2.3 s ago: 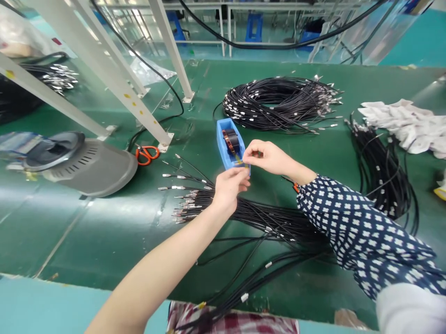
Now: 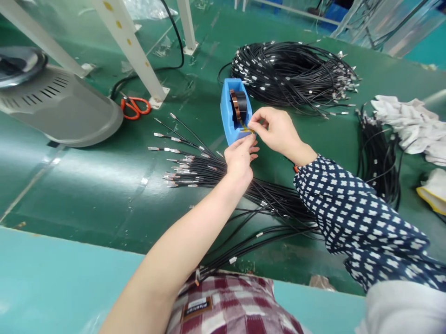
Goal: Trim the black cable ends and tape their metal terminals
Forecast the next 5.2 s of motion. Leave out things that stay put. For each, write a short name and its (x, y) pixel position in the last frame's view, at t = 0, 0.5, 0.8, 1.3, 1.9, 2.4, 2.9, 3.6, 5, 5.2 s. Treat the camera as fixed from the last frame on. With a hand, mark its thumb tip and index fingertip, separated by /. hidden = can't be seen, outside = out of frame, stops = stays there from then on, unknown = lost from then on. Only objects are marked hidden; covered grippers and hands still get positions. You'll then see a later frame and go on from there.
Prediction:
small piece of amber tape: (249, 132) (250, 131) (250, 131) (249, 130) (251, 158) (235, 169) (225, 183) (220, 221) (202, 208) (207, 200)
left hand: (258, 130)/(254, 137) (256, 129)/(253, 137) (255, 130)/(253, 138) (254, 129)/(251, 135) (255, 156)/(252, 158) (235, 168)/(235, 169) (207, 192)/(221, 178) (182, 261)/(198, 239) (198, 218)/(205, 200) (193, 209)/(198, 202)
right hand: (250, 124)/(251, 127) (250, 122)/(251, 125) (250, 123)/(251, 125) (250, 122)/(250, 125) (249, 118)/(251, 126) (267, 104)/(261, 110) (225, 188)/(224, 184) (220, 221)/(222, 223) (200, 209)/(209, 212) (206, 204)/(214, 204)

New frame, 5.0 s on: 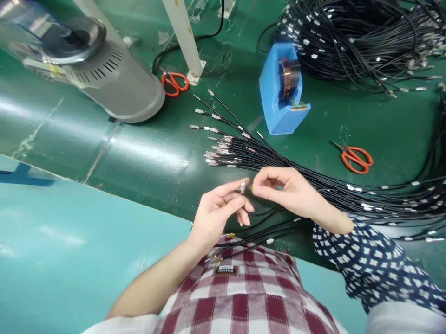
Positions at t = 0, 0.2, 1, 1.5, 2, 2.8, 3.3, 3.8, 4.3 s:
small piece of amber tape: (251, 188) (255, 181) (307, 185) (337, 185) (323, 187) (272, 215) (255, 239) (294, 183) (302, 184)
black cable with metal terminal and white label: (249, 194) (248, 190) (253, 190) (251, 191) (258, 192) stops
black cable with metal terminal: hidden hidden hidden hidden hidden (249, 211) (246, 224) (251, 215) (247, 210)
left hand: (247, 197)/(250, 181) (242, 189)/(244, 182) (220, 191)/(224, 188) (223, 194)/(224, 185) (210, 200)/(212, 194) (237, 193)/(241, 190) (230, 213)/(229, 216) (220, 202)/(227, 204) (211, 184)/(208, 175)
right hand: (250, 189)/(256, 193) (256, 185)/(261, 187) (305, 186)/(307, 185) (333, 188)/(337, 189) (317, 190)/(322, 188) (272, 213)/(274, 218) (256, 240)/(258, 243) (296, 183)/(295, 185) (304, 183)/(304, 184)

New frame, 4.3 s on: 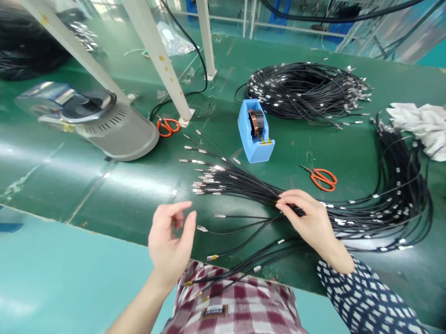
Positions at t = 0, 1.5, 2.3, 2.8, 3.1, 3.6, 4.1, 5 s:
small piece of amber tape: (277, 204) (272, 235) (268, 230) (274, 226) (283, 212) (270, 206) (235, 225) hidden
black cable with metal terminal and white label: (245, 217) (254, 211) (251, 204) (251, 199) (259, 181) (262, 166) (231, 211) (244, 212)
left hand: (195, 212)/(192, 203) (236, 200)/(245, 191) (229, 192)/(229, 181) (222, 187)/(230, 183) (212, 203)/(218, 205) (212, 218)/(219, 221) (210, 217)/(215, 219) (247, 212)/(245, 207)
right hand: (279, 203)/(278, 204) (273, 237)/(274, 239) (272, 230)/(270, 232) (274, 229)/(275, 229) (282, 216)/(283, 216) (272, 207)/(272, 205) (237, 226)/(238, 229) (246, 228)/(246, 231)

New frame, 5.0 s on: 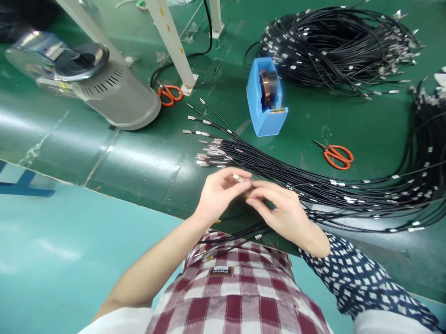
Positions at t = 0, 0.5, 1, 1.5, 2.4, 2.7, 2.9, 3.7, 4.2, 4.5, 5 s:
small piece of amber tape: hidden hidden hidden hidden (257, 186) (260, 182) (260, 182) (288, 178) (312, 190) (323, 184) (294, 119)
left hand: (252, 183)/(250, 179) (253, 182)/(250, 183) (253, 178)/(251, 172) (244, 173)/(241, 172) (198, 168)/(205, 170) (207, 197)/(206, 194) (209, 202)/(209, 202) (191, 216)/(190, 225) (208, 242)/(218, 242) (222, 228)/(223, 215) (236, 250)/(248, 248)
right hand: (250, 199)/(251, 202) (255, 194)/(253, 198) (255, 192)/(254, 196) (255, 192)/(254, 195) (258, 188)/(258, 188) (264, 184)/(261, 185) (264, 184)/(261, 185) (287, 183)/(290, 178) (309, 194)/(312, 191) (321, 190)/(324, 186) (293, 121)/(293, 127)

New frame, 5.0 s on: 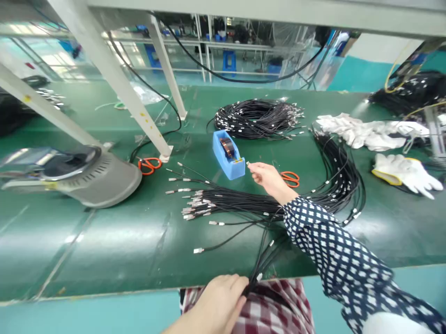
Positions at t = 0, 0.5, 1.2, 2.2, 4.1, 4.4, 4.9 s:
small piece of amber tape: (248, 164) (234, 163) stops
orange-handled scissors: (289, 178) (289, 178) (289, 178) (289, 178) hidden (271, 215) (306, 229)
black cable with metal terminal: (223, 243) (223, 243) (223, 243) (223, 243) (221, 241) (231, 232) (267, 252)
left hand: (240, 298)/(250, 290) (244, 293)/(246, 290) (241, 293)/(246, 290) (241, 280)/(249, 278) (206, 256)/(202, 241) (220, 234)/(222, 236) (275, 250)/(282, 253)
right hand: (248, 166)/(250, 169) (232, 163)/(236, 168) stops

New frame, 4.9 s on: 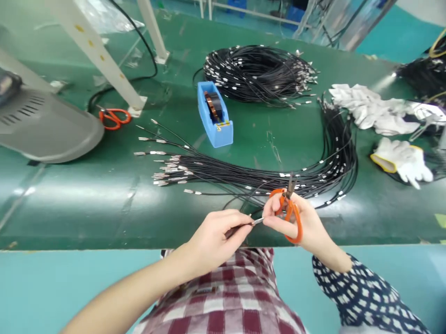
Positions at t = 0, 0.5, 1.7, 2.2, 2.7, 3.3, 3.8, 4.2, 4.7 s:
orange-handled scissors: (287, 210) (281, 231) (272, 236) (272, 239) (272, 240) (270, 239) (269, 240) (268, 240) (266, 224)
black cable with metal terminal: (240, 226) (232, 232) (236, 243) (235, 250) (236, 250) (235, 251) (234, 250) (233, 253) (227, 238)
left hand: (249, 226)/(256, 229) (241, 229)/(246, 228) (241, 240)/(245, 240) (241, 245)/(246, 245) (241, 247)/(245, 248) (240, 247)/(244, 247) (240, 248)/(244, 248) (239, 249)/(244, 249) (236, 237)/(239, 238)
right hand: (262, 222)/(276, 212) (268, 240)/(286, 234) (268, 232)/(286, 238) (270, 233)/(286, 241) (272, 235)/(287, 241) (267, 237)/(285, 241) (268, 235)/(281, 242) (270, 237)/(282, 240) (252, 235)/(274, 237)

